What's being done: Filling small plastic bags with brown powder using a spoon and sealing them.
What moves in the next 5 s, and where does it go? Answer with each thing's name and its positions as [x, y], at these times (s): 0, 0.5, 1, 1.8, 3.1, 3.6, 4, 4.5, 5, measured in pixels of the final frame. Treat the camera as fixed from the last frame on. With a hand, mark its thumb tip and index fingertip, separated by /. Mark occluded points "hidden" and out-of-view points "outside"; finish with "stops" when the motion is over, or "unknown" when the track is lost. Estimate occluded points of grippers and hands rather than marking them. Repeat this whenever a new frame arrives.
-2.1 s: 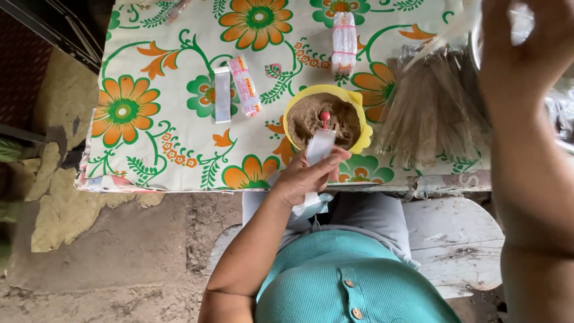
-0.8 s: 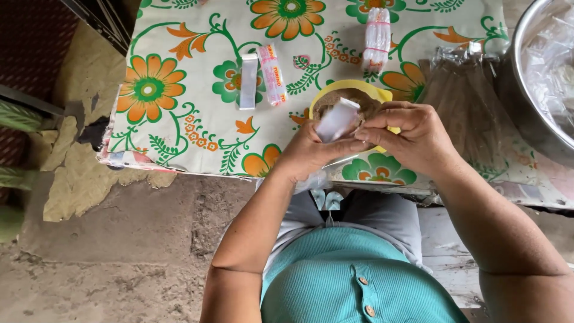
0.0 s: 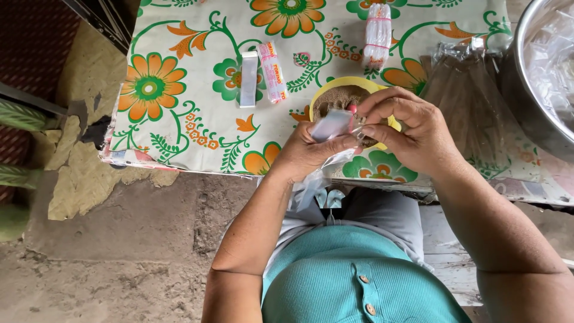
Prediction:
small red plastic spoon: [352, 110] [352, 110] [351, 117] [350, 126] [347, 109] [347, 111] [357, 116] stops
stack of narrow empty plastic bags: [325, 139] [306, 136] [312, 139] [296, 138] [290, 139] [303, 133] [311, 138] [333, 147] [336, 152]
narrow clear plastic bag: [345, 146] [328, 140] [327, 148] [315, 141] [306, 147] [313, 146] [324, 151] [371, 127] hidden
left hand: [357, 148]/[351, 140] [340, 144]/[332, 136] [344, 148]/[340, 137] [331, 146]/[322, 135] [320, 152]/[310, 140] [331, 144]/[323, 130] [347, 146]/[338, 134] [362, 161]/[368, 149] [363, 155]/[368, 144]
right hand: [360, 131]/[363, 126] [358, 124]/[355, 108] [355, 124]/[342, 111] [357, 123]/[349, 115] [356, 98]/[356, 94] [353, 107]/[352, 99] [335, 146]/[336, 126] [369, 106]/[375, 105] unknown

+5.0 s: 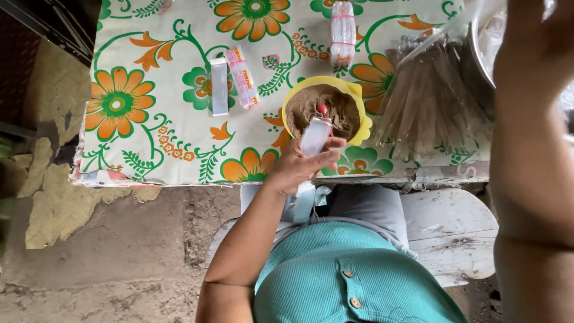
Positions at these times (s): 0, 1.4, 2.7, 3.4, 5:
small red plastic spoon: [325, 114] [325, 114] [320, 104] [309, 116] [324, 105]
stack of narrow empty plastic bags: [310, 153] [292, 136] [256, 147] [258, 145] [283, 133]
narrow clear plastic bag: hidden [314, 149] [277, 149] [278, 153] [305, 145]
left hand: [337, 153]/[341, 141] [324, 134]/[326, 131] [286, 150]/[279, 146] [289, 153]/[280, 146] [314, 139]/[308, 123]

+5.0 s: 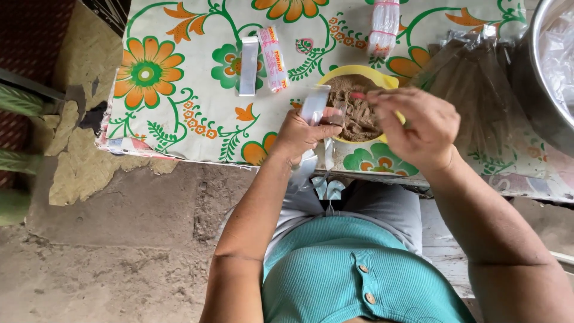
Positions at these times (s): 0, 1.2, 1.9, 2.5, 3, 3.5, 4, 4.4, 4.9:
small red plastic spoon: [361, 96] [358, 108] stops
stack of narrow empty plastic bags: [310, 121] [342, 151] [341, 146] [339, 136] [342, 130] [298, 122] [317, 124] [309, 127] [287, 131]
narrow clear plastic bag: hidden hidden hidden hidden [364, 119] [350, 133] [335, 138] [329, 130] [307, 133]
left hand: [342, 131]/[337, 114] [370, 169]/[376, 150] [370, 154]/[377, 143] [353, 127]/[374, 123] [365, 137]/[369, 132] [324, 102]/[328, 120] [353, 134]/[340, 130] [344, 135]/[332, 129] [319, 133]/[312, 126]

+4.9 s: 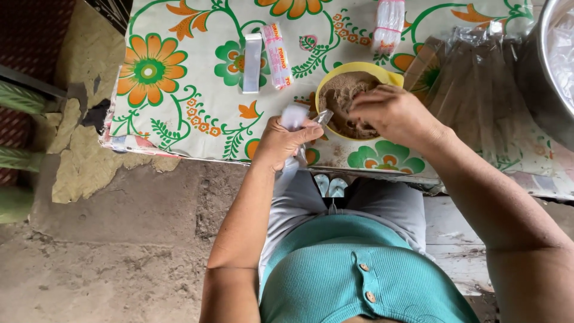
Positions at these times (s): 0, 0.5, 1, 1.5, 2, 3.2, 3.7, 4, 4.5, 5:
small red plastic spoon: [364, 108] [364, 109] [377, 97] [371, 95] [372, 135] stops
stack of narrow empty plastic bags: [291, 130] [300, 132] [310, 130] [318, 123] [319, 122] [359, 144] [358, 160] [347, 152] [334, 139] [350, 131]
narrow clear plastic bag: [311, 132] [320, 140] [329, 139] [332, 134] [338, 133] [411, 127] [472, 73] hidden hidden hidden
left hand: [324, 131]/[317, 125] [331, 142]/[324, 131] [343, 144]/[335, 130] [347, 137]/[342, 124] [350, 132]/[346, 124] [395, 159]/[393, 147] [389, 179]/[389, 164] [379, 160]/[376, 151] [345, 131]/[369, 132] [371, 133]/[380, 120]
right hand: [361, 114]/[351, 115] [363, 107]/[366, 95] [380, 87]/[383, 80] [374, 86]/[377, 78] [361, 126]/[359, 100] [420, 114]/[426, 113] [556, 14]/outside unknown

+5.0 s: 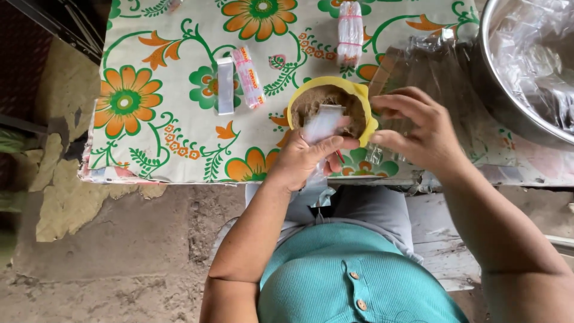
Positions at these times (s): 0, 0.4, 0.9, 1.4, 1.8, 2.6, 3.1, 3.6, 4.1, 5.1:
small red plastic spoon: [339, 155] [339, 155] [339, 155] [339, 155] [339, 155] [316, 108] [318, 117] [325, 109] [323, 119] [323, 119]
stack of narrow empty plastic bags: [320, 139] [296, 140] [301, 137] [296, 137] [289, 139] [264, 146] [268, 144] [282, 138] [288, 139] [314, 158]
narrow clear plastic bag: hidden [326, 130] [326, 142] [319, 143] [313, 141] [283, 150] [286, 150] [299, 145] [310, 152] [384, 99]
left hand: [339, 139]/[347, 126] [310, 123]/[328, 125] [331, 138]/[329, 140] [331, 146]/[324, 141] [319, 148]/[312, 144] [296, 153]/[285, 144] [297, 156]/[286, 147] [309, 152]/[299, 138] [321, 146]/[315, 133] [341, 161]/[342, 148]
right hand: [370, 141]/[374, 102] [339, 124]/[339, 117] [334, 125]/[340, 122] [338, 135]/[336, 120] [348, 130]/[340, 123] [320, 101]/[318, 87] [321, 107]/[324, 96] [327, 101]/[329, 89] [317, 151]/[312, 125] unknown

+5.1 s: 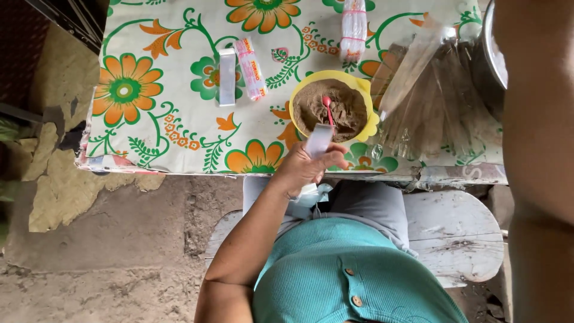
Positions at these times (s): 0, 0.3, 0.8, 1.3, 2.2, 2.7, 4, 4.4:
small red plastic spoon: [329, 111] [329, 111] [329, 111] [329, 111] [329, 111] [336, 100] [337, 104] [333, 108]
stack of narrow empty plastic bags: [315, 151] [307, 141] [322, 136] [288, 130] [282, 132] [279, 135] [297, 128] [300, 119]
narrow clear plastic bag: [387, 93] [416, 73] hidden hidden hidden hidden hidden hidden
narrow clear plastic bag: hidden hidden [340, 127] [313, 155] [303, 138] [297, 143] [310, 141] [308, 141]
left hand: [342, 154]/[343, 142] [318, 135]/[335, 138] [345, 143]/[349, 130] [311, 122]/[311, 130] [312, 137]/[304, 134] [311, 142]/[299, 137] [326, 143]/[315, 117] [329, 130]/[314, 108]

